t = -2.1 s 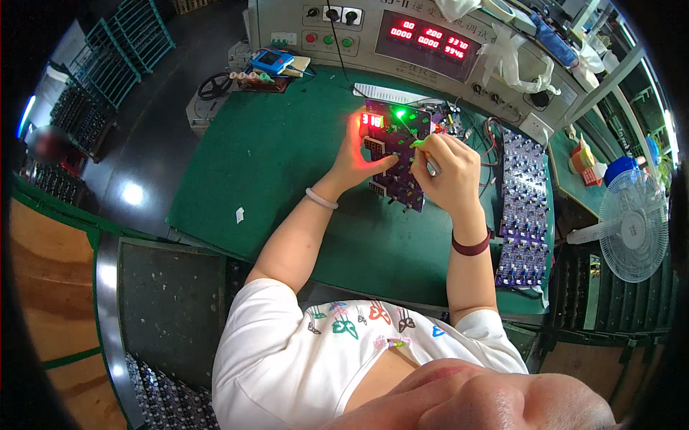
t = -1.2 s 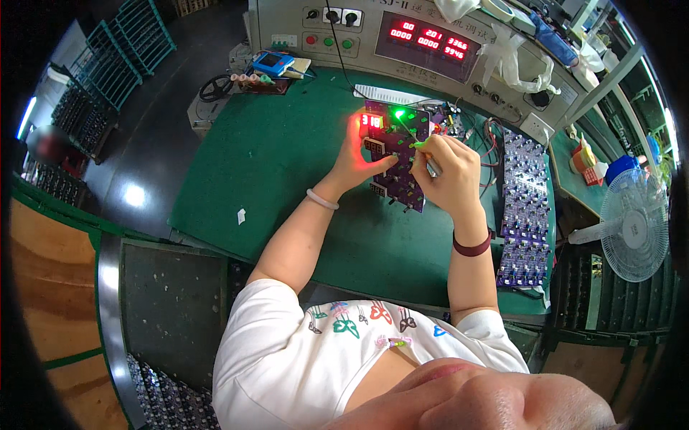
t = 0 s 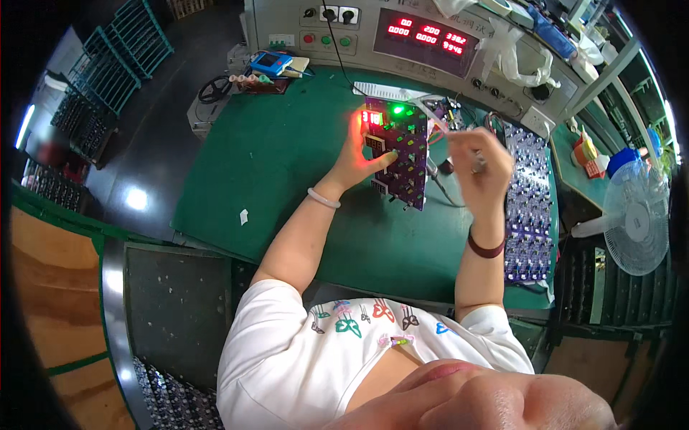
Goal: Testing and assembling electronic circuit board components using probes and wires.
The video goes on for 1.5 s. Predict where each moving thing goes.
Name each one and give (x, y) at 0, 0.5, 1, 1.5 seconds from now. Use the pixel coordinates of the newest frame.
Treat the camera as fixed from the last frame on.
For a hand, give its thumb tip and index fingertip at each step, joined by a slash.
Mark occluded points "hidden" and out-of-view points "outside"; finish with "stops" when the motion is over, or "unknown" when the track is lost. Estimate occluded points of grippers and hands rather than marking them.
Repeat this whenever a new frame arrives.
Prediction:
purple circuit board with LED display: (398, 152) (395, 158) (386, 161) (387, 167)
small orange-handled screwdriver: (477, 164) (469, 178) (462, 190) (455, 201)
left hand: (395, 158)/(373, 107) (392, 151)/(375, 96) (388, 155)/(388, 112) (385, 160)/(393, 127)
right hand: (450, 145)/(452, 140) (471, 147)/(478, 151) (441, 161)/(454, 158) (427, 188)/(430, 165)

